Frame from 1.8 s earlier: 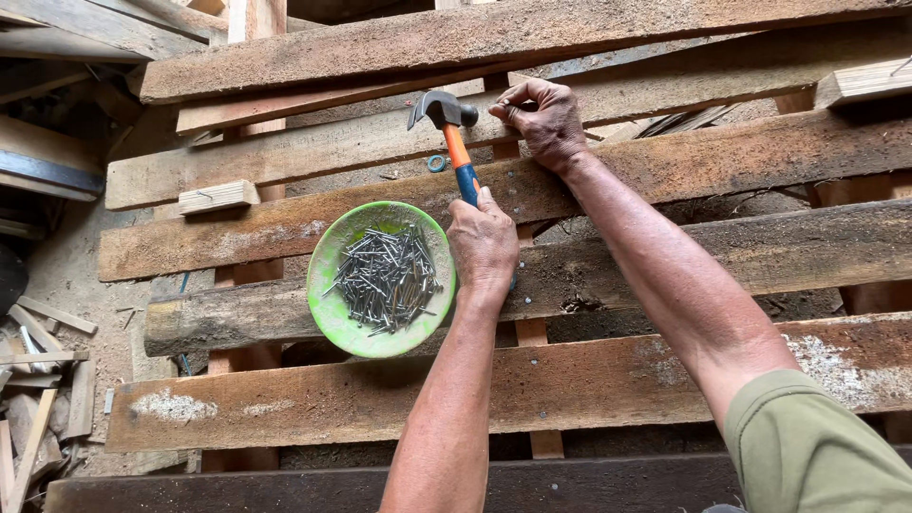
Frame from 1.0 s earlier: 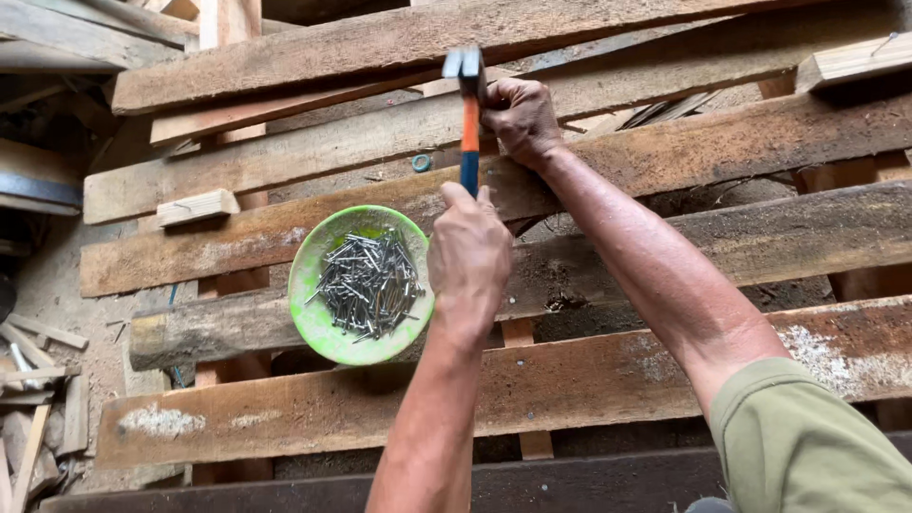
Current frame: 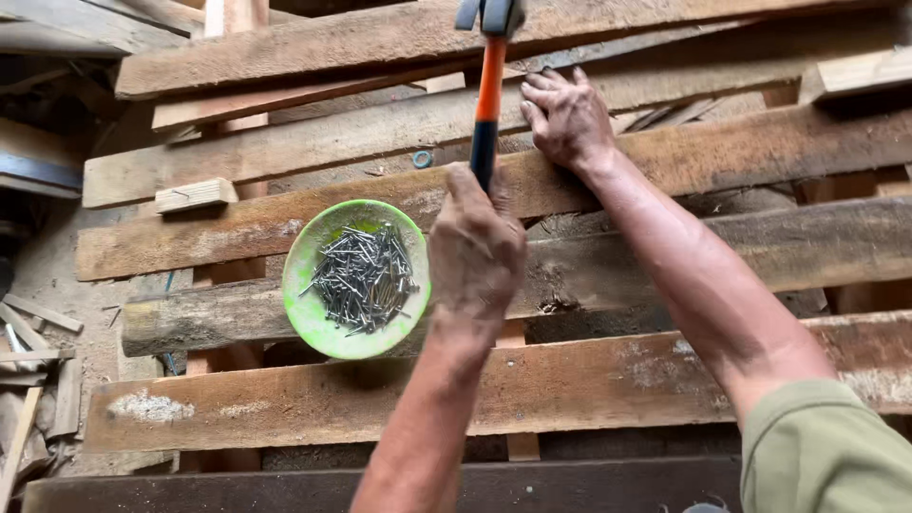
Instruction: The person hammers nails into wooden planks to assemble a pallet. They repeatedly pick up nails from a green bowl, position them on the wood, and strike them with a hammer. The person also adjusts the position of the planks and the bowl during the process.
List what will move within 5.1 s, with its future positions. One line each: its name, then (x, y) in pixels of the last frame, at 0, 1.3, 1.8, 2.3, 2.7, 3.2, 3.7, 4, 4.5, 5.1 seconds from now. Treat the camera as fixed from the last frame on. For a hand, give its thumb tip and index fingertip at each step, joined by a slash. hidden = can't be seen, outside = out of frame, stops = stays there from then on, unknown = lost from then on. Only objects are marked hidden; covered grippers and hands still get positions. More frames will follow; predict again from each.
claw hammer with orange and blue handle: (489, 100) (474, 137) (467, 94) (488, 147) (505, 165) (502, 182) stops
left hand: (496, 173)/(476, 185) (479, 188)/(472, 203) (472, 156)/(464, 174) (513, 214)/(482, 222) (524, 209)/(498, 221) (399, 170)/(358, 167) (385, 169)/(336, 137) (376, 165)/(336, 133) (374, 155)/(338, 137) (296, 185)/(305, 169)
right hand: (521, 104)/(520, 82) (523, 106)/(520, 88) (522, 105)/(518, 86) (521, 102)/(518, 86) (586, 73)/(578, 47) (505, 126)/(528, 85) (504, 149)/(526, 98) (502, 149)/(526, 102) (514, 170)/(528, 113) (526, 148)/(528, 104)

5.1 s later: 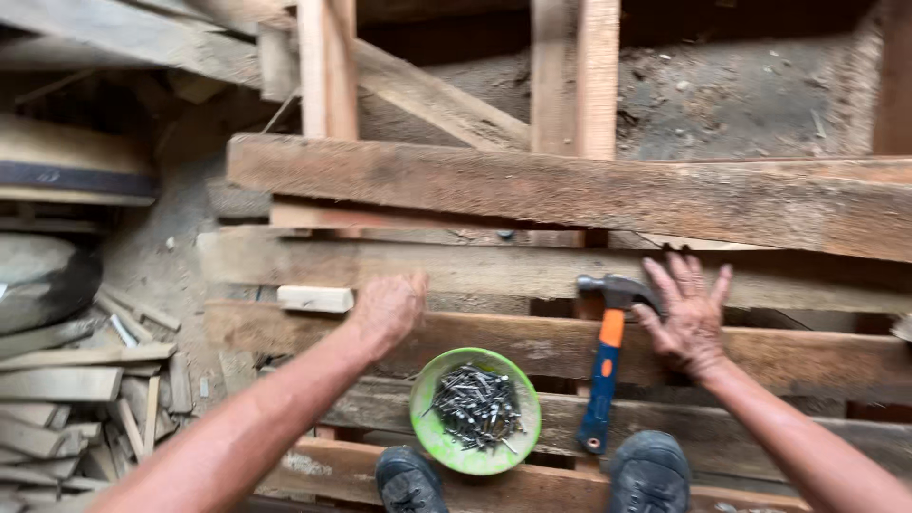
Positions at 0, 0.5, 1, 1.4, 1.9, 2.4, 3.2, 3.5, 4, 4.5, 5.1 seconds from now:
small pale wooden spacer block: (315, 299) (312, 296) (296, 299) (265, 269) (317, 227) stops
small pale wooden spacer block: (903, 328) (903, 328) (903, 328) (903, 328) (903, 328) (903, 328) (903, 328) (903, 328) (903, 328) outside outside
rough brown sawdust-covered plank: (613, 195) (613, 195) (504, 190) (495, 195) (507, 194) (512, 188) (437, 185) (437, 185) (690, 174) (725, 161) (716, 152)
reddish-orange plank: (385, 218) (385, 218) (385, 218) (349, 201) (372, 204) (399, 203) (391, 150) (391, 150) hidden hidden hidden
left hand: (414, 297)/(419, 273) (351, 295)/(276, 282) (337, 291)/(278, 283) (303, 257)/(240, 247) (355, 218)/(278, 193) (359, 218)/(276, 178) (363, 227)/(290, 211) (362, 225)/(295, 197) (531, 201)/(555, 119) (711, 207)/(795, 124) (737, 160)/(805, 86)
right hand: (636, 306)/(648, 262) (462, 276)/(444, 258) (416, 232)/(360, 161) (417, 221)/(358, 151) (590, 244)/(545, 195) (615, 229)/(567, 201) (561, 230)/(534, 167) (574, 293)/(540, 250) (870, 312)/outside (898, 326)/outside (901, 244)/outside

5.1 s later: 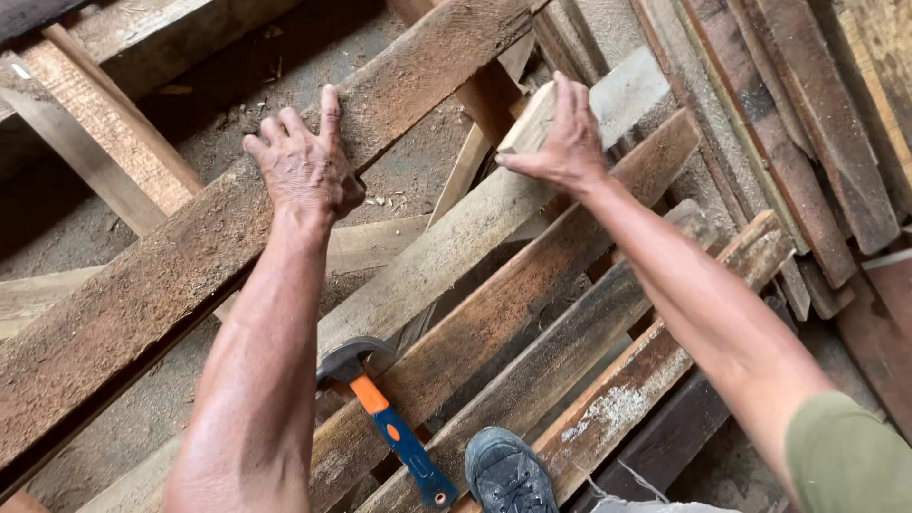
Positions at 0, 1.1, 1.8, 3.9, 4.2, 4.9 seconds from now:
claw hammer with orange and blue handle: (380, 412) (380, 412) (380, 412) (380, 412) (380, 412) (403, 378)
rough brown sawdust-covered plank: (228, 228) (152, 265) (155, 302) hidden hidden (30, 173)
left hand: (342, 171)/(328, 84) (212, 318)/(121, 191) (129, 380)/(54, 310) unknown
right hand: (501, 155)/(563, 69) (434, 209)/(443, 72) (402, 184)/(335, 132) unknown

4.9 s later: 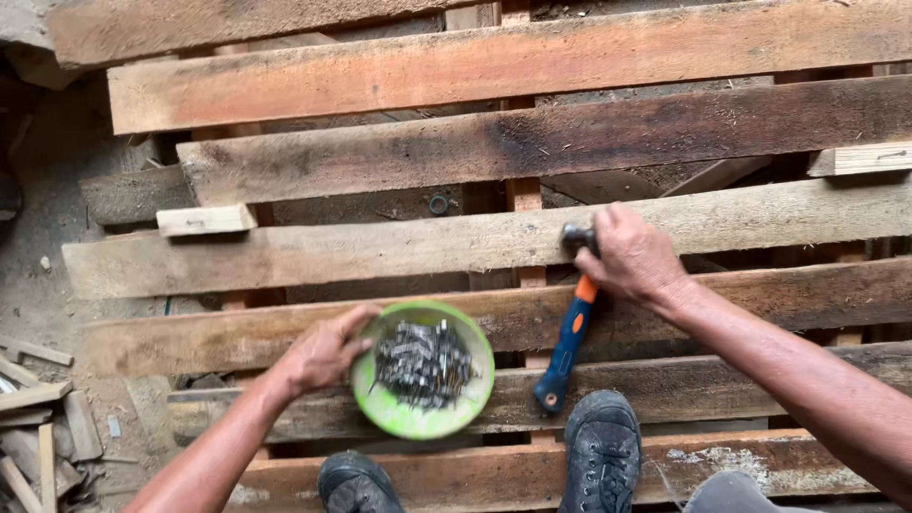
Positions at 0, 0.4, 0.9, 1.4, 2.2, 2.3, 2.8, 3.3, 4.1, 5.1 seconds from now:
claw hammer with orange and blue handle: (580, 304) (592, 291) (593, 287) (598, 283) (598, 284) (593, 277) (472, 125) (456, 109) (450, 147) (379, 117)
green bowl of nails: (422, 369) (446, 270) stops
left hand: (372, 352)/(390, 322) (388, 275)/(385, 246) (429, 281)/(428, 279) (574, 339)/(577, 313) (582, 333)/(577, 288) (599, 341)/(575, 309) (459, 170)/(454, 187) (454, 159)/(437, 174) (460, 190)/(446, 194) (365, 155)/(338, 133)
right hand: (584, 255)/(604, 234) (578, 225)/(591, 194) (465, 274)/(468, 265) (482, 271)/(476, 274) (477, 277)/(476, 270) (472, 266)/(468, 255) (633, 76)/(603, 74) (544, 131)/(540, 115) (571, 96)/(570, 103) (639, 66)/(657, 73)

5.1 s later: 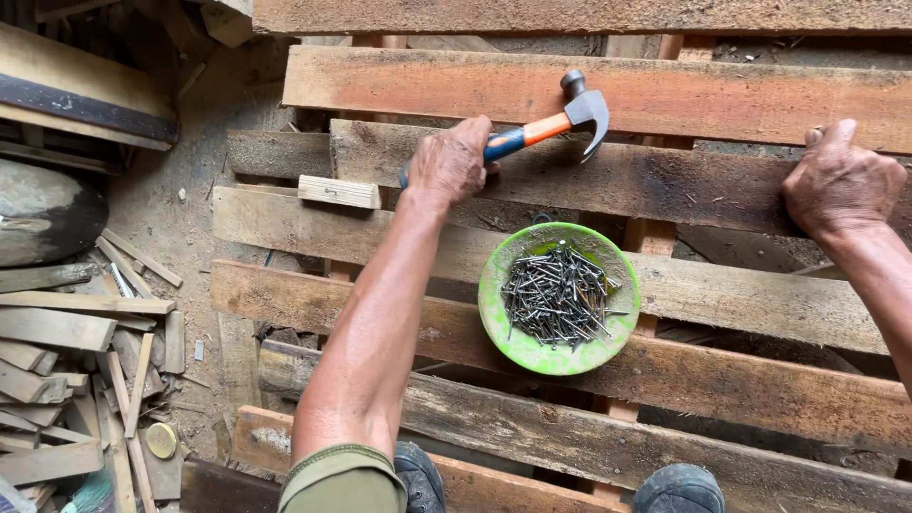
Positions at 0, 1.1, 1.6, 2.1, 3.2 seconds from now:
claw hammer with orange and blue handle: (526, 135) (511, 139) (599, 214) (644, 232) (642, 240)
small bunch of steel nails: hidden (745, 171) (698, 193) (703, 194) hidden
left hand: (498, 167)/(480, 142) (470, 176)/(468, 156) (606, 251)/(583, 267) (645, 264)/(611, 274) (644, 273)/(614, 288)
right hand: (815, 132)/(835, 144) (706, 148)/(705, 155) (671, 186)/(671, 188) (672, 186)/(670, 185) (722, 165)/(720, 161)

